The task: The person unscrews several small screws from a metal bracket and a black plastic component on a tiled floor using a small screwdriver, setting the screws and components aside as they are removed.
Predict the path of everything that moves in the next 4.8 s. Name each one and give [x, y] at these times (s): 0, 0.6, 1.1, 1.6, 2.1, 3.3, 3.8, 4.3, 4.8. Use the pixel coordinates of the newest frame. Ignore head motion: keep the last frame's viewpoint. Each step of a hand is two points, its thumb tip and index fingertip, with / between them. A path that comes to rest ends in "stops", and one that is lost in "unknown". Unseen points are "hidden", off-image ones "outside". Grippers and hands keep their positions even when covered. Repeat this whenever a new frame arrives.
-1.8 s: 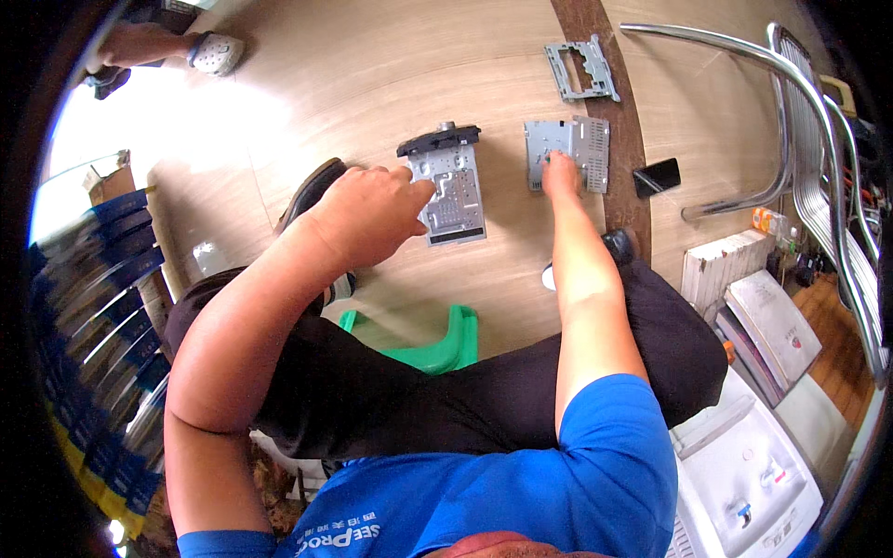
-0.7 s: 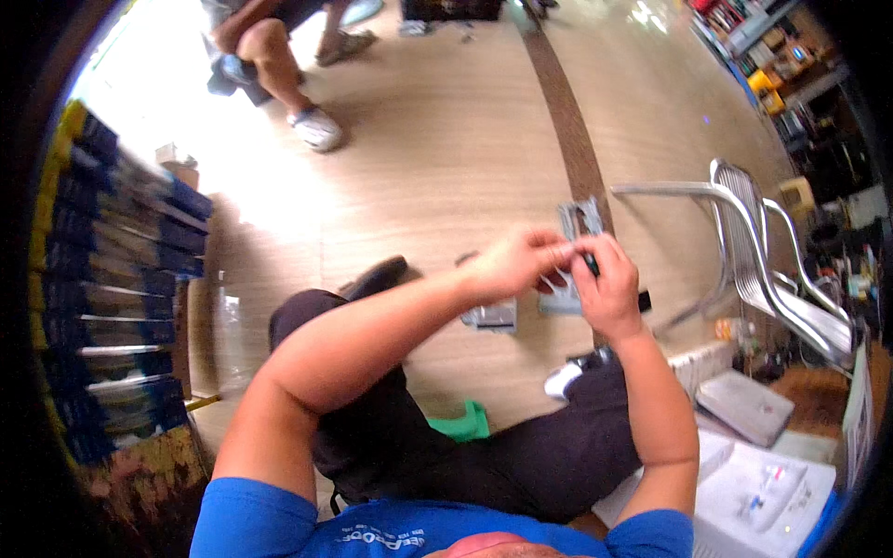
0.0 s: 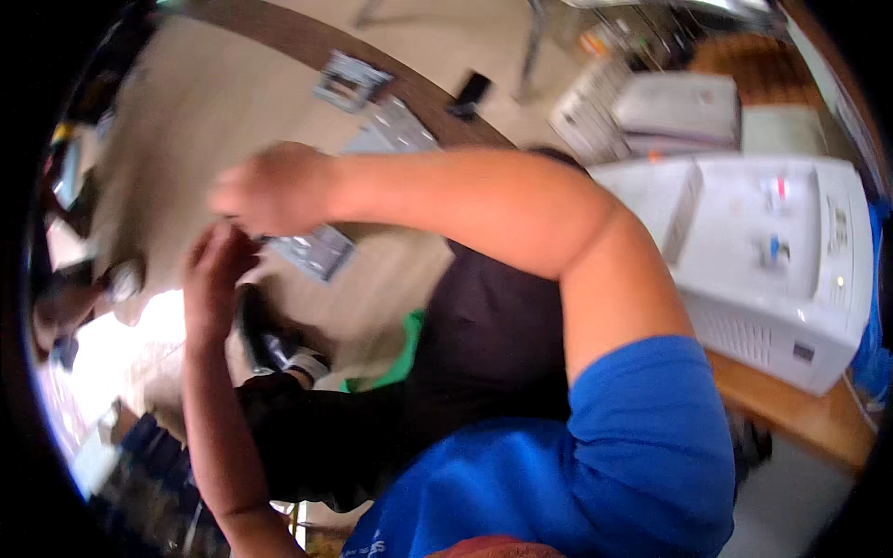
small green-handled screwdriver: [276, 193] [266, 190] [275, 193] [350, 227] [353, 233] hidden [349, 225] stops
left hand: [234, 221]/[252, 223] [240, 206]/[259, 212] [245, 206]/[264, 209] [203, 203]/[209, 196] [201, 228]/[205, 231] [274, 209]/[258, 191] [280, 237]/[266, 216] [291, 238]/[277, 218] [296, 235]/[280, 217]
right hand: [246, 215]/[252, 203] [256, 215]/[254, 195] [259, 220]/[259, 207] [349, 235]/[349, 227] [356, 240]/[356, 232] [354, 242]/[356, 224] stops

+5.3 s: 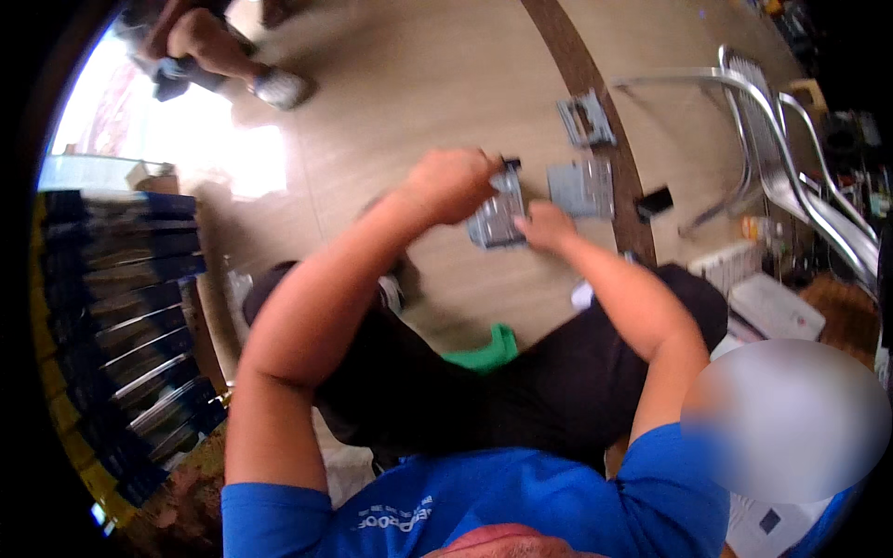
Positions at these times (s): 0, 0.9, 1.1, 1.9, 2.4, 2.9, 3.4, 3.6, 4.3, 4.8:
small green-handled screwdriver: [532, 226] [547, 241] [542, 239] [530, 236] stops
left hand: [497, 191]/[492, 175] [466, 240]/[467, 215] [459, 243]/[468, 212] [466, 242]/[475, 211] [472, 242]/[471, 217] [474, 243]/[473, 219] [475, 242]/[473, 217] [474, 243]/[472, 218] stops
right hand: [518, 221]/[532, 220] [553, 248]/[550, 235] [552, 246]/[547, 234] [539, 243]/[535, 233] [538, 258]/[532, 253] [536, 250]/[535, 239] [531, 249]/[534, 240] [529, 250]/[542, 246] [530, 245]/[529, 240] [535, 244]/[539, 244]

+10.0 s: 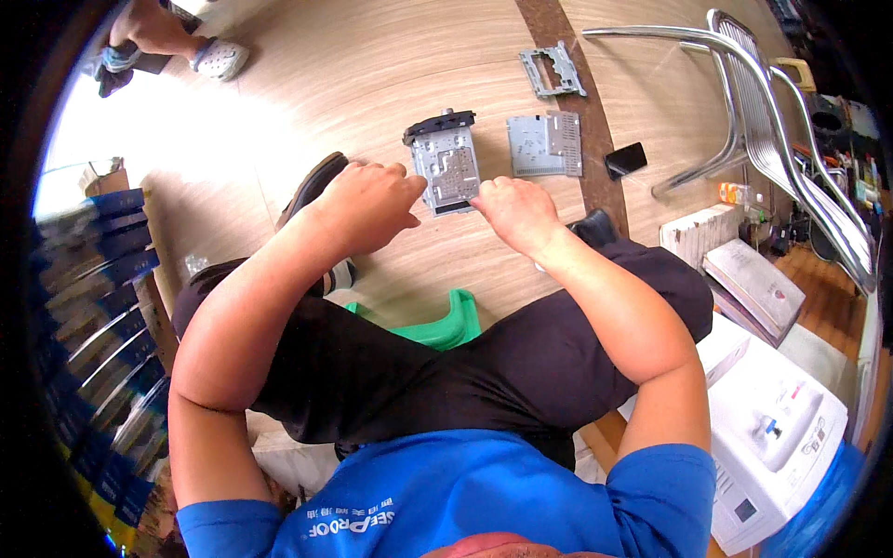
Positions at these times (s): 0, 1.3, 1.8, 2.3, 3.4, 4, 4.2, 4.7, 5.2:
small green-handled screwdriver: [473, 201] [478, 195] [470, 204] [478, 193] [528, 102] hidden hidden hidden hidden
left hand: [412, 220]/[406, 196] [406, 223]/[414, 189] [406, 224]/[416, 189] [409, 224]/[416, 185] [473, 216]/[466, 193] [457, 219]/[455, 192] [451, 240]/[448, 214] [453, 235]/[452, 209] [453, 232]/[450, 207]
right hand: [477, 205]/[491, 200] [493, 197]/[494, 196] [479, 212]/[487, 209] [475, 198]/[482, 192] [529, 69]/[523, 82] [549, 170]/[554, 169] [541, 170]/[546, 169] [537, 162]/[540, 160] [519, 154]/[523, 154]

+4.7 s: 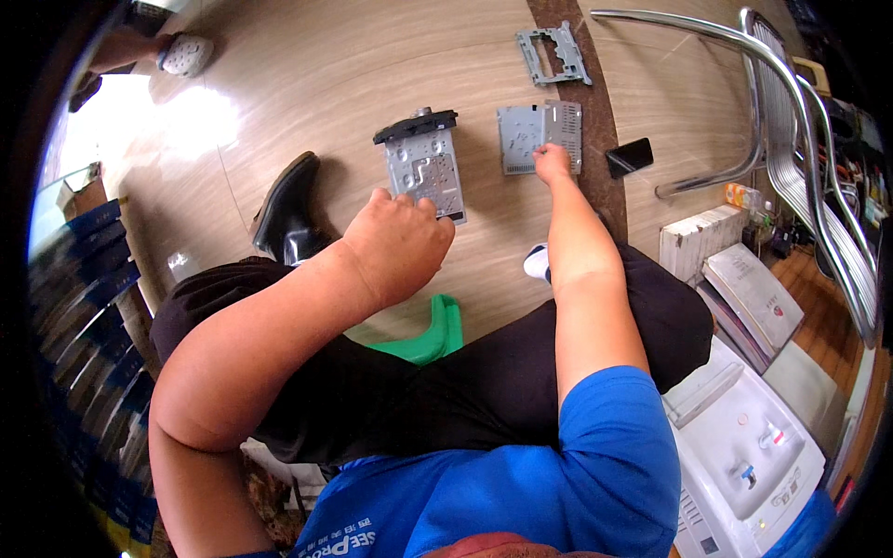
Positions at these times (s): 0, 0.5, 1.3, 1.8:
left hand: [426, 266]/[424, 236] [425, 263]/[422, 235] [398, 248]/[395, 215] [480, 144]/[471, 140]
right hand: [531, 154]/[534, 152] [510, 145]/[516, 145] [524, 154]/[529, 156] [505, 143]/[510, 128]

